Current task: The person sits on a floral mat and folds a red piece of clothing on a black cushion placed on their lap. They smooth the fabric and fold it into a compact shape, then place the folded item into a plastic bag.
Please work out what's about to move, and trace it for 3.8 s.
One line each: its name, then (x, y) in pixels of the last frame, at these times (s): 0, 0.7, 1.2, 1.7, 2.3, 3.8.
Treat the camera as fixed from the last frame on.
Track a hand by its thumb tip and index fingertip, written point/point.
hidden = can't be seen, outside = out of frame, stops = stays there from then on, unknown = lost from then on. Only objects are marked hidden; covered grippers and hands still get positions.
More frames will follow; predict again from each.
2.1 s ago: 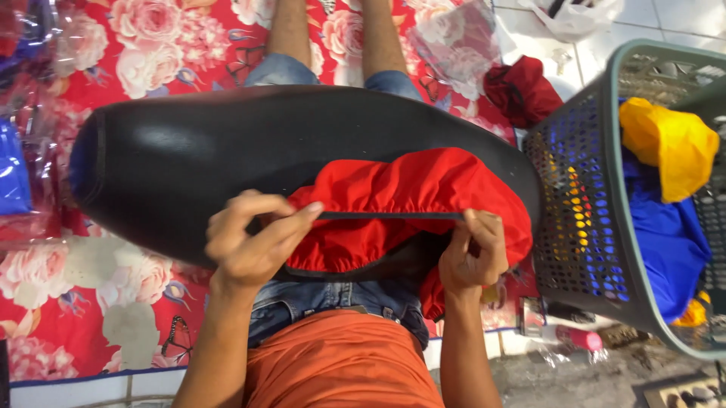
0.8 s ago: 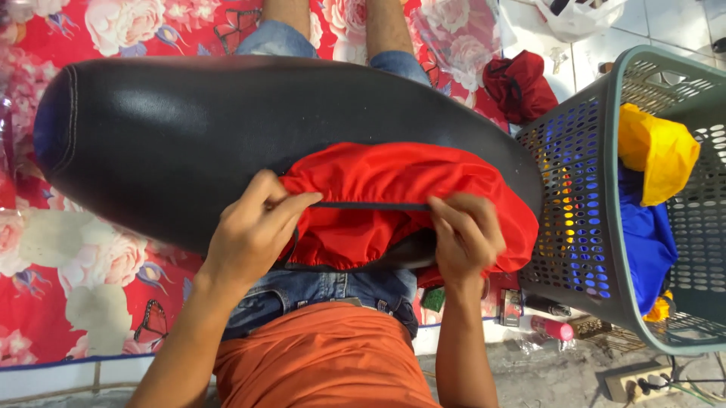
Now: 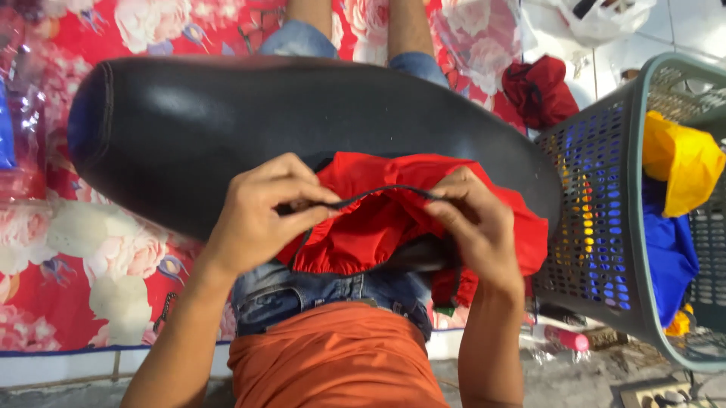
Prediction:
red fabric cover with black elastic trim: (406, 207) (372, 175) (382, 176) (415, 171) (399, 183) (430, 188)
left hand: (333, 202)/(335, 194) (359, 184)/(367, 187) (368, 157)/(371, 172) (346, 163)/(348, 176) (390, 210)/(385, 223) (385, 203)/(384, 201)
right hand: (431, 200)/(435, 195) (386, 200)/(396, 208) (446, 227)/(443, 228) (574, 218)/(557, 213) (520, 227)/(524, 221) (455, 234)/(418, 212)

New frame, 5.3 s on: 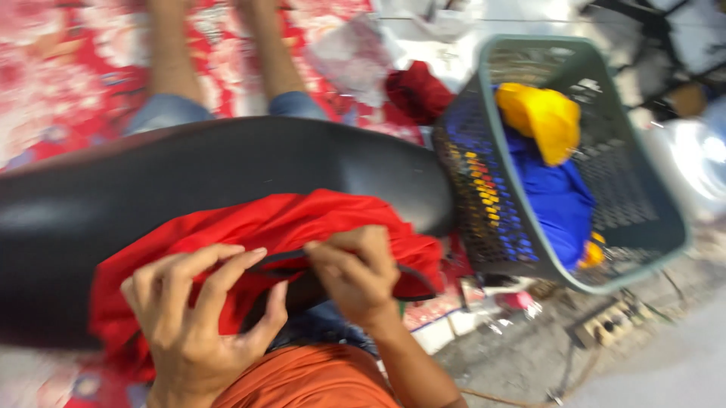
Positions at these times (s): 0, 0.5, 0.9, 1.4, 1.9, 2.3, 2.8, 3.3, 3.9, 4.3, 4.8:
red fabric cover with black elastic trim: (272, 232) (286, 233) (276, 236) (266, 245) (251, 268) (242, 253) (229, 262) (208, 268) (242, 278) (251, 285) (253, 305)
left hand: (263, 274)/(254, 249) (234, 256)/(236, 261) (187, 274)/(193, 291) (231, 261)/(235, 259) (182, 260)/(197, 286) (222, 270)/(227, 260) (203, 291)/(189, 297) (267, 245)/(264, 254) (195, 272)/(195, 285) (144, 276)/(144, 293) (229, 279)/(233, 283)
right hand: (311, 248)/(313, 249) (347, 238)/(343, 235) (389, 231)/(386, 230) (357, 236)/(350, 228) (376, 227)/(375, 244) (357, 248)/(350, 237) (358, 233)/(368, 258) (354, 241)/(361, 260) (385, 219)/(387, 230) (388, 218)/(389, 226) (339, 253)/(342, 257)

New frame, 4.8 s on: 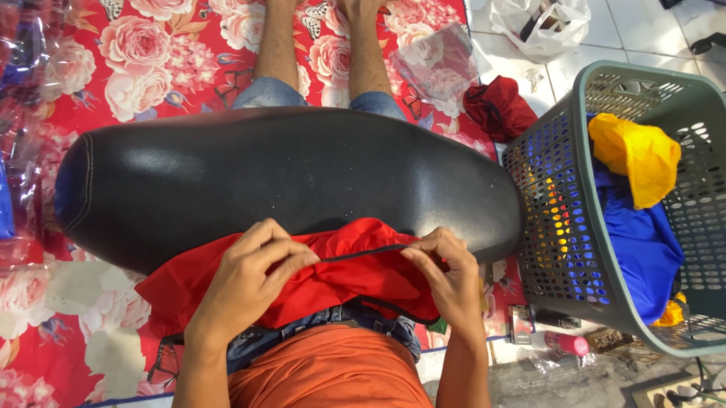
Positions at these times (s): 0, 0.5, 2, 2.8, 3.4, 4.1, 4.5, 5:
red fabric cover with black elastic trim: (323, 278) (320, 281) (331, 275) (335, 266) (314, 291) (321, 289) (331, 270) (333, 262)
left hand: (311, 248)/(311, 253) (296, 242)/(300, 255) (316, 232)/(311, 242) (281, 232)/(283, 247) (319, 246)/(323, 268) (314, 258)/(328, 246) (299, 263)/(316, 232) (336, 227)/(332, 232)
right hand: (407, 248)/(409, 253) (442, 239)/(441, 265) (443, 243)/(444, 253) (480, 241)/(476, 253) (426, 256)/(425, 273) (417, 255)/(413, 246) (446, 250)/(451, 271) (459, 227)/(462, 245)

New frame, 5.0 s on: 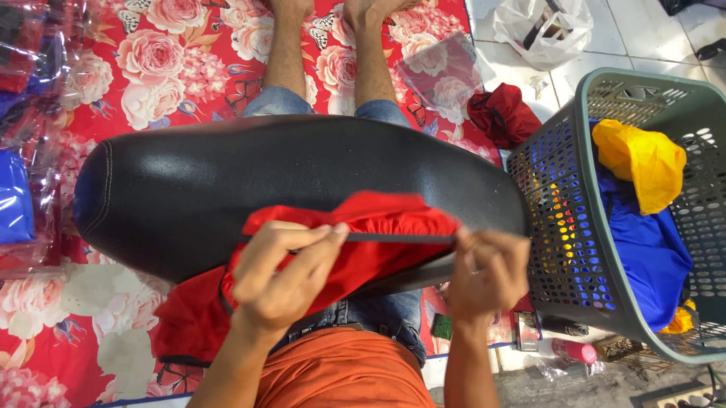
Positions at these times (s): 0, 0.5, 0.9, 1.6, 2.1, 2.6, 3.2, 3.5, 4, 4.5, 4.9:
red fabric cover with black elastic trim: (340, 261) (363, 229) (358, 240) (351, 257) (355, 253) (365, 239) (374, 228) (376, 236) (366, 238) (355, 249) (352, 253)
left hand: (343, 226)/(340, 231) (294, 222)/(295, 231) (276, 231)/(275, 241) (303, 232)/(311, 248) (331, 259)/(338, 243) (299, 250)/(320, 229) (389, 241)/(389, 239) (361, 241)/(351, 243) (305, 228)/(305, 235) (351, 237)/(352, 247) (339, 232)/(345, 242)
right hand: (463, 227)/(466, 245) (493, 183)/(490, 190) (498, 212)/(498, 218) (449, 242)/(448, 264) (439, 241)/(431, 234) (465, 229)/(466, 237) (436, 247)/(446, 252) (461, 239)/(460, 253) (494, 231)/(491, 247) (429, 248)/(428, 246) (446, 235)/(437, 247)

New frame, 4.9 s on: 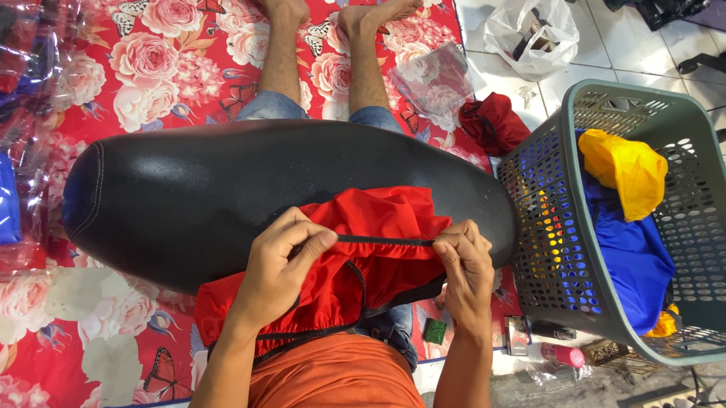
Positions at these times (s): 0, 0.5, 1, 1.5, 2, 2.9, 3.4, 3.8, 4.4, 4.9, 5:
red fabric cover with black elastic trim: (346, 255) (349, 252) (349, 235) (351, 247) (384, 240) (377, 246) (376, 247) (375, 246) (371, 243) stops
left hand: (334, 233)/(339, 244) (314, 233)/(334, 235) (390, 263)/(388, 251) (330, 237)/(328, 246) (309, 237)/(305, 247) (311, 227)/(308, 235) (323, 227)/(320, 235) (317, 223)/(318, 228) (284, 207)/(283, 215) (247, 207)/(248, 222) (266, 210)/(266, 224)
right hand: (438, 239)/(429, 250) (442, 244)/(443, 263) (428, 258)/(433, 279) (427, 253)/(432, 261) (463, 207)/(459, 213) (416, 244)/(411, 230) (436, 229)/(428, 253) (437, 225)/(431, 261) (425, 231)/(428, 243) (461, 231)/(466, 240) (452, 229)/(457, 240)

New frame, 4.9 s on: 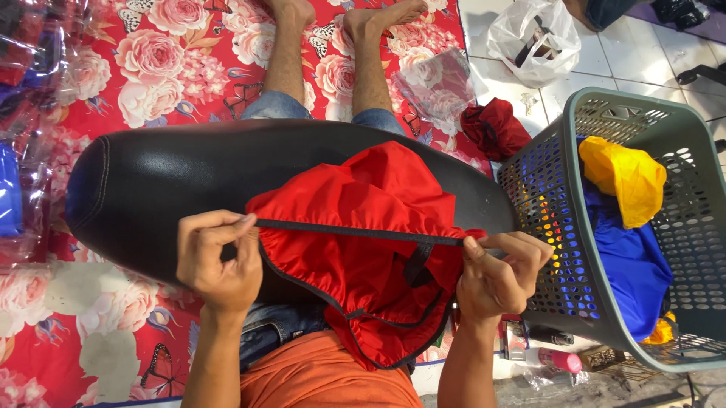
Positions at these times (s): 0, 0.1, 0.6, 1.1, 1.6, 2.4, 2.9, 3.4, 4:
red fabric cover with black elastic trim: (363, 246) (368, 246) (365, 229) (365, 231) (363, 228) (361, 232) (356, 232) stops
left hand: (251, 207)/(253, 221) (271, 210)/(270, 224) (389, 264)/(370, 234) (376, 247)/(366, 245) (372, 246)/(374, 243) (311, 239)/(309, 241) (346, 251)/(351, 244) (343, 261)/(344, 265) (343, 259)/(351, 240)
right hand: (462, 235)/(467, 243) (453, 233)/(458, 244) (411, 243)/(416, 260) (408, 249)/(417, 276) (400, 249)/(408, 261) (471, 224)/(475, 235) (413, 259)/(411, 244) (434, 253)/(430, 269) (422, 248)/(425, 260)

